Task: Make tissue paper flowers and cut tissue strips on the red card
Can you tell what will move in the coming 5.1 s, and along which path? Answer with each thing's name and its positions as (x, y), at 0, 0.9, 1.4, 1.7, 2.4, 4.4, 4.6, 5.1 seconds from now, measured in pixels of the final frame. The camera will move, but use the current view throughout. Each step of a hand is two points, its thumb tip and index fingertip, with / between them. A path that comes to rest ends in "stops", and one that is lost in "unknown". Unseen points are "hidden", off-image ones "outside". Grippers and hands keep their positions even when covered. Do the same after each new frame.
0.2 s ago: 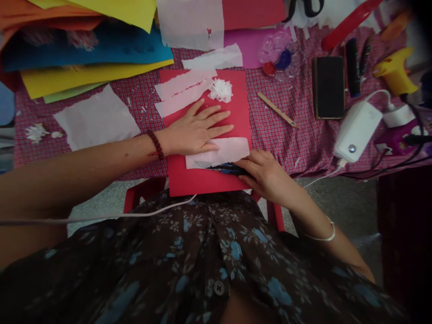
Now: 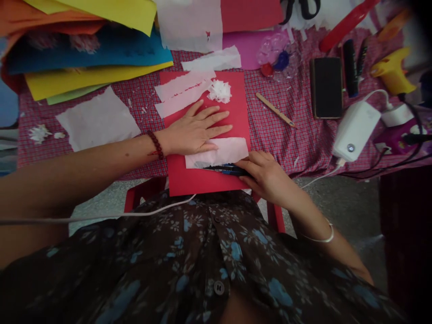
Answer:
blue and black utility knife: (231, 169) (214, 165) (250, 175) (277, 138) (281, 145) stops
white tissue strip: (217, 153) (216, 152) (216, 153) (216, 153) (215, 152) (211, 151) (239, 111) (265, 86)
white tissue strip: hidden hidden hidden hidden hidden hidden (77, 89) (174, 117)
left hand: (215, 147)/(228, 129) (217, 148)/(231, 128) (217, 147)/(230, 125) (208, 134)/(211, 134) (216, 171)/(221, 157) unknown
right hand: (241, 175)/(231, 166) (227, 172)/(215, 163) (259, 185)/(254, 168) (281, 152)/(283, 136) (242, 163)/(237, 159) (231, 145)/(228, 149) (261, 108)/(261, 111) (268, 100)/(270, 84)

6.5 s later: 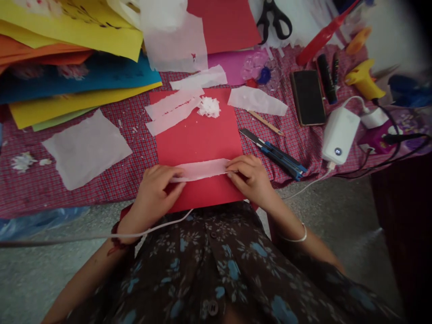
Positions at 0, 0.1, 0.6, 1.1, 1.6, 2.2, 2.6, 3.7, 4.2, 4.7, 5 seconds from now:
blue and black utility knife: (273, 153) (273, 153) (273, 153) (273, 153) (273, 153) (273, 153) (273, 153) (268, 166) (256, 164) (250, 165) (250, 167)
white tissue strip: (200, 170) (199, 169) (200, 168) (200, 169) (201, 168) (199, 169) (222, 165) (222, 169) (218, 170) (215, 169) (213, 171)
left hand: (181, 180)/(184, 176) (175, 176)/(179, 169) (177, 177)/(178, 168) (177, 174)/(177, 165) (174, 169)/(175, 161) (170, 167)/(176, 154) (220, 161)/(225, 162) (231, 165)/(230, 168) (230, 163)/(229, 167) (225, 157)/(229, 155) (233, 156)/(241, 141)
right hand: (228, 172)/(225, 175) (228, 168)/(226, 172) (227, 165)/(226, 169) (229, 164)/(230, 172) (228, 162)/(231, 170) (227, 163)/(230, 170) (225, 161)/(227, 167) (281, 175)/(273, 161) (269, 169)/(258, 158) (264, 168)/(252, 159) (265, 169)/(252, 160)

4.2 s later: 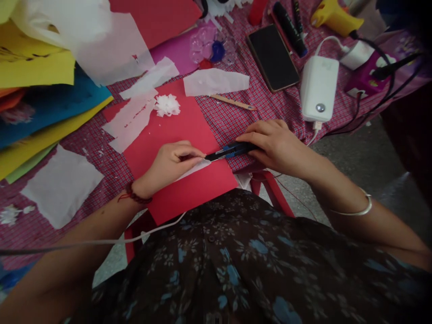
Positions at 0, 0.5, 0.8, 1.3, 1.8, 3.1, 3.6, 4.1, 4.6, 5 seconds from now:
blue and black utility knife: (233, 150) (227, 153) (227, 155) (235, 165) (228, 160) (216, 162) (224, 172) (224, 171) (214, 168) (211, 174)
white tissue strip: (193, 169) (193, 168) (193, 170) (189, 173) (185, 174) (176, 176) stops
left hand: (203, 158)/(205, 162) (199, 153)/(203, 149) (208, 150)/(212, 131) (210, 151)/(217, 132) (213, 152)/(216, 133) (189, 159)/(198, 138) (189, 159)/(197, 138) (192, 162)/(193, 137) stops
right hand: (250, 150)/(234, 143) (243, 151)/(228, 146) (244, 153)/(229, 147) (253, 167)/(240, 156) (245, 161)/(231, 151) (233, 162)/(215, 155) (239, 177)/(226, 165) (238, 176)/(225, 166) (228, 171)/(215, 162) (225, 178)/(211, 168)

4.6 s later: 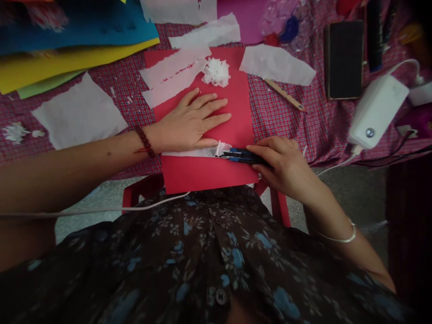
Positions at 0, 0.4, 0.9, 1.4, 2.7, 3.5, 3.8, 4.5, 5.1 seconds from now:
blue and black utility knife: (242, 156) (238, 161) (240, 164) (233, 159) (227, 161) (222, 165) (221, 163) (207, 160) (208, 167)
left hand: (218, 141)/(230, 118) (219, 141)/(229, 117) (208, 140)/(221, 119) (206, 142)/(220, 124) (192, 144)/(210, 122) (192, 142)/(207, 123) (193, 139)/(207, 118) (194, 144)/(209, 120) (194, 144)/(207, 123)
right hand: (253, 164)/(244, 150) (250, 170)/(239, 155) (253, 172)/(244, 158) (243, 166)/(232, 152) (238, 169)/(226, 154) (234, 171)/(221, 158) (235, 171)/(222, 158) (217, 164)/(210, 152) (229, 176)/(219, 166)

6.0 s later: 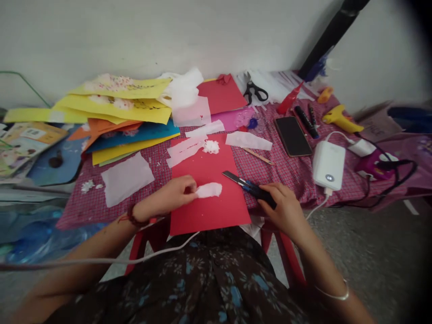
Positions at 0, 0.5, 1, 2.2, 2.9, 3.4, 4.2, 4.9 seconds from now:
blue and black utility knife: (250, 188) (250, 187) (247, 186) (272, 181) stops
white tissue strip: (248, 141) (248, 141) (248, 141) (196, 199) (201, 199) (200, 200) (201, 200) (222, 189)
white tissue strip: (208, 191) (193, 133) hidden (186, 136) stops
left hand: (196, 193)/(190, 195) (185, 140)/(178, 138) unknown
right hand: (260, 198)/(257, 188) (260, 198)/(256, 188) (259, 197)/(254, 187) (202, 203)/(203, 206) (222, 191)/(223, 196) (221, 190)/(227, 196) (225, 191)/(225, 194) (233, 188)/(229, 186)

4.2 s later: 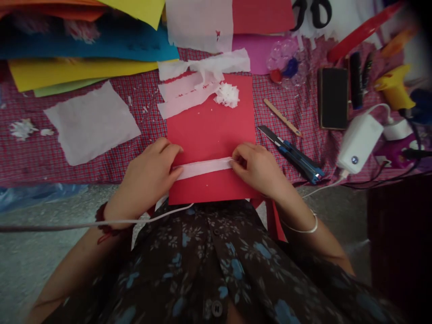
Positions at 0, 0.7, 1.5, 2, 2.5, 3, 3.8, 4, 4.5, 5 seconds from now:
blue and black utility knife: (292, 154) (292, 154) (292, 154) (292, 154) (292, 154) (292, 154) (292, 154) (292, 154) (285, 150) (276, 152)
white tissue strip: (204, 167) (230, 156) (238, 151) (220, 157) (216, 152) (232, 150) (237, 148) (238, 148) (237, 151) (240, 154)
left hand: (179, 164)/(181, 155) (231, 152)/(230, 153) (241, 146)/(237, 151) (210, 165)/(211, 144) (194, 161)/(191, 164) (226, 148)/(227, 144) (239, 150)/(243, 147) (246, 148)/(238, 153) (238, 149)/(241, 145) (246, 149)/(248, 153)
right hand: (235, 159)/(236, 163) (246, 157)/(240, 154) (243, 163)/(234, 157) (245, 164)/(235, 161) (256, 168)/(243, 160) (237, 167)/(227, 157) (238, 166)/(230, 163) (238, 166)/(228, 160) (291, 163)/(295, 145) (298, 158)/(288, 144)

